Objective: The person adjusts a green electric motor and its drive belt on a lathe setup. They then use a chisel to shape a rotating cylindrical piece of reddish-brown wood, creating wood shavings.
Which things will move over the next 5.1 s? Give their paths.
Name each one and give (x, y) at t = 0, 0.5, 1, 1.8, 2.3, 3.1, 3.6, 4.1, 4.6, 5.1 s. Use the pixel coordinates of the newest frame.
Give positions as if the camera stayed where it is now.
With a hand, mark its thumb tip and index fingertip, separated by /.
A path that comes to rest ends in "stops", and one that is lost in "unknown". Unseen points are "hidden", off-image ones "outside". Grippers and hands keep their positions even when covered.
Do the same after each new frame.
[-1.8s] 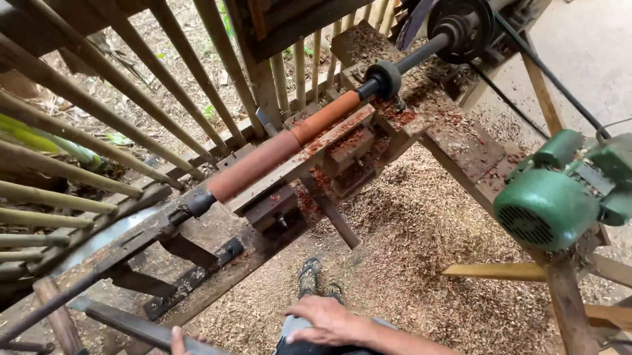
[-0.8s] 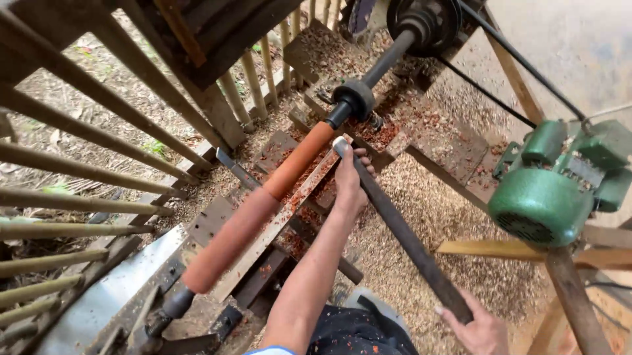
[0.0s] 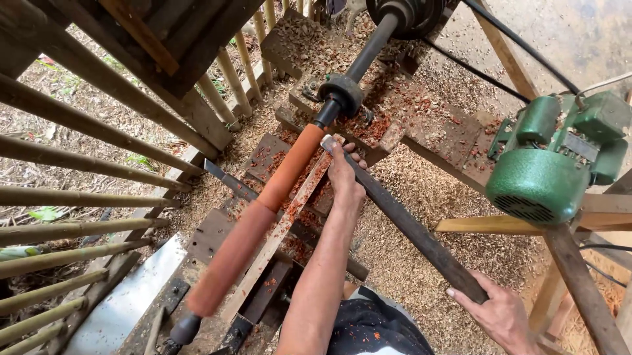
long dark-handled turning chisel: (405, 221) (403, 222) (401, 225) (398, 228) (397, 232) (394, 238) (389, 242) (384, 247) (380, 251) (377, 257)
left hand: (335, 145)/(353, 148) (334, 147)/(351, 150) (331, 150)/(349, 152) (328, 154)/(346, 154) (327, 158)/(345, 157) (324, 159)/(340, 161) (320, 165)/(337, 166) (315, 171)/(333, 171) (308, 177)/(326, 176) (306, 181)/(325, 180)
right hand: (452, 295)/(464, 273) (451, 294)/(465, 274) (448, 297)/(462, 276) (448, 303)/(457, 278) (450, 311)/(451, 290) (439, 310)/(450, 290) (437, 324)/(444, 297) (437, 326)/(443, 303) (443, 335)/(430, 321) (445, 340)/(428, 327)

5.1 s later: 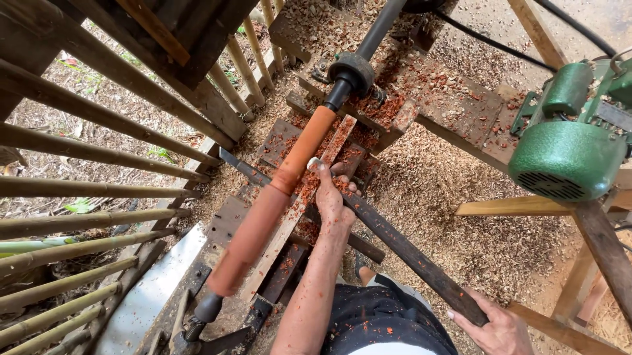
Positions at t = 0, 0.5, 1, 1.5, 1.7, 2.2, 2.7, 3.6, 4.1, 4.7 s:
long dark-handled turning chisel: (397, 242) (397, 243) (389, 246) (386, 256) (383, 260) (378, 264) stops
left hand: (322, 166)/(342, 164) (326, 163)/(344, 164) (315, 169)/(334, 169) (314, 175)/(333, 173) (312, 177)/(331, 176) (307, 183)/(326, 181) (307, 186)/(326, 184) (308, 185)/(327, 183) (311, 180)/(329, 180) (305, 183)/(324, 182)
right hand: (467, 323)/(450, 311) (453, 327)/(448, 306) (452, 328)/(439, 315) (447, 340)/(436, 327) (441, 340)/(436, 318) (434, 338)/(446, 312) (434, 344)/(443, 314) (433, 345)/(440, 316) (427, 341)/(440, 316) (435, 346)/(438, 316)

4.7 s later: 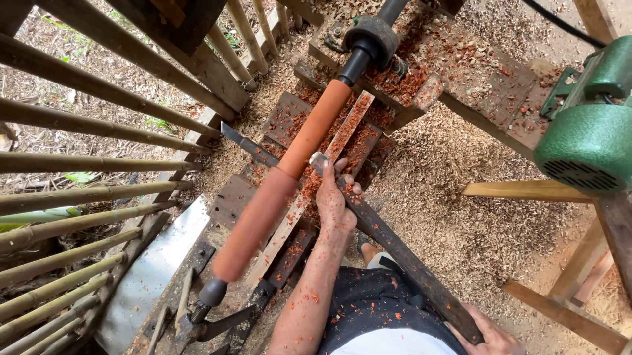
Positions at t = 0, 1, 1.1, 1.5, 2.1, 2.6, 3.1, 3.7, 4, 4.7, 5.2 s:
long dark-handled turning chisel: (396, 249) (388, 254) (389, 256) (391, 255) (394, 256) (397, 246) (398, 242) (396, 246) (392, 251) (409, 218) (407, 221)
left hand: (325, 162)/(346, 161) (311, 174)/(332, 169) (309, 176)/(330, 169) (311, 175)/(333, 168) (318, 173)/(340, 169) (329, 160)/(349, 159) (324, 159)/(345, 157) (321, 163)/(343, 161) (316, 170)/(337, 167) (329, 139)/(349, 138) (327, 144)/(347, 142)
right hand: (455, 329)/(461, 300) (457, 332)/(461, 299) (457, 328)/(465, 298) (457, 329)/(466, 301) (460, 333)/(467, 305) (451, 325)/(464, 301) (456, 323)/(467, 294) (452, 322)/(463, 293) (450, 327)/(455, 300) (471, 303)/(463, 284) (474, 304)/(458, 290)

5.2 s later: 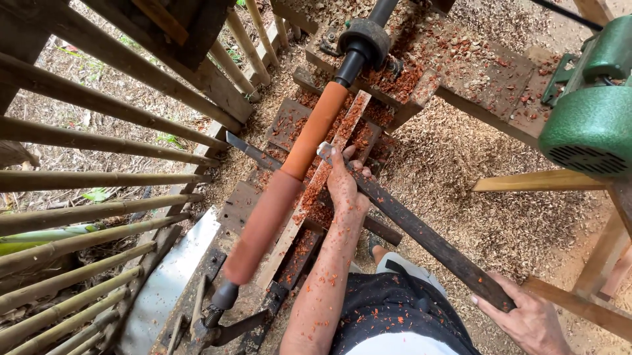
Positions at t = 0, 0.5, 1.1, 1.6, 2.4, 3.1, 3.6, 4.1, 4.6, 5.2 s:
long dark-handled turning chisel: (415, 227) (414, 230) (421, 205) (422, 206) (421, 210) (417, 223) (440, 182) (439, 181) (436, 185) (434, 186)
left hand: (334, 150)/(354, 148) (335, 152)/(355, 151) (344, 129)/(363, 130) (342, 130)/(360, 129) (338, 134)/(358, 133) (339, 142)/(359, 141) (365, 97)/(384, 100) (362, 101)/(380, 104) (354, 107)/(374, 108) (350, 111)/(369, 111)
right hand: (486, 311)/(468, 297) (474, 308)/(484, 280) (481, 288)/(483, 261) (487, 287)/(484, 266) (494, 291)/(471, 278) (482, 300)/(473, 280) (494, 265)/(500, 237) stops

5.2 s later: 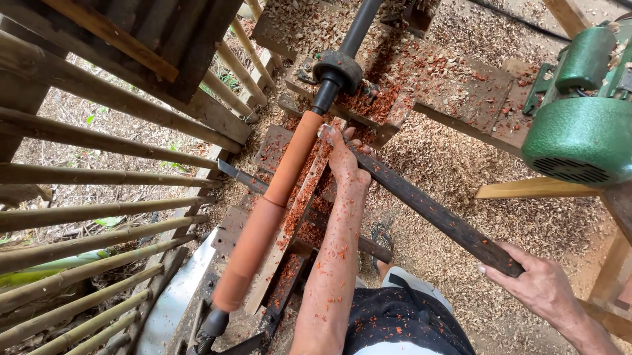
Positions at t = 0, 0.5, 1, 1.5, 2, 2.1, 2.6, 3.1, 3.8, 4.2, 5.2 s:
long dark-handled turning chisel: (420, 201) (418, 202) (416, 220) (394, 236) (397, 233) (397, 233) (399, 232) (402, 232) (405, 236) (399, 238) (397, 237)
left hand: (332, 131)/(352, 130) (326, 134)/(346, 134) (324, 156)/(344, 156) (301, 199)/(330, 197) (304, 202)/(334, 196) (303, 203)/(334, 196) (307, 205)/(339, 197) (314, 198)/(345, 194) (316, 205)/(342, 197) (307, 210)/(344, 206) (306, 212)/(342, 212)
right hand: (485, 275)/(494, 248) (489, 271)/(494, 244) (486, 290)/(495, 260) (472, 291)/(467, 266) (479, 285)/(473, 259) (479, 285)/(473, 258) (481, 282)/(474, 255) (481, 285)/(473, 258) (486, 288)/(474, 260) (475, 290)/(467, 267) (478, 289)/(472, 269)

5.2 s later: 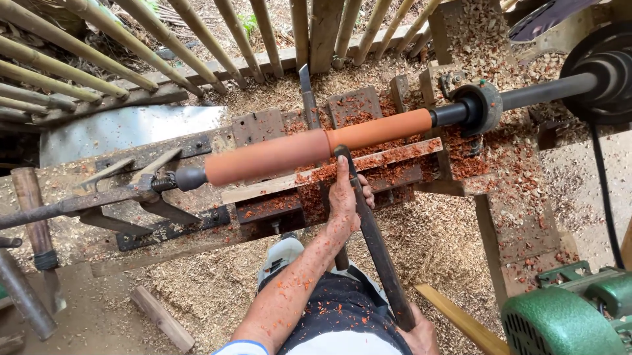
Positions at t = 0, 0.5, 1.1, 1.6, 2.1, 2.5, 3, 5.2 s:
left hand: (338, 160)/(360, 183) (337, 163)/(363, 184) (331, 166)/(359, 185) (327, 166)/(357, 185) (324, 166)/(354, 184) (322, 166)/(353, 183) (320, 167)/(352, 184) (374, 175)/(357, 146)
right hand: (392, 324)/(398, 308) (397, 330)/(403, 309) (405, 331)/(408, 314) (408, 328)/(413, 311) (415, 326)/(421, 311) (419, 325)/(426, 313) (424, 323)/(430, 311) unknown

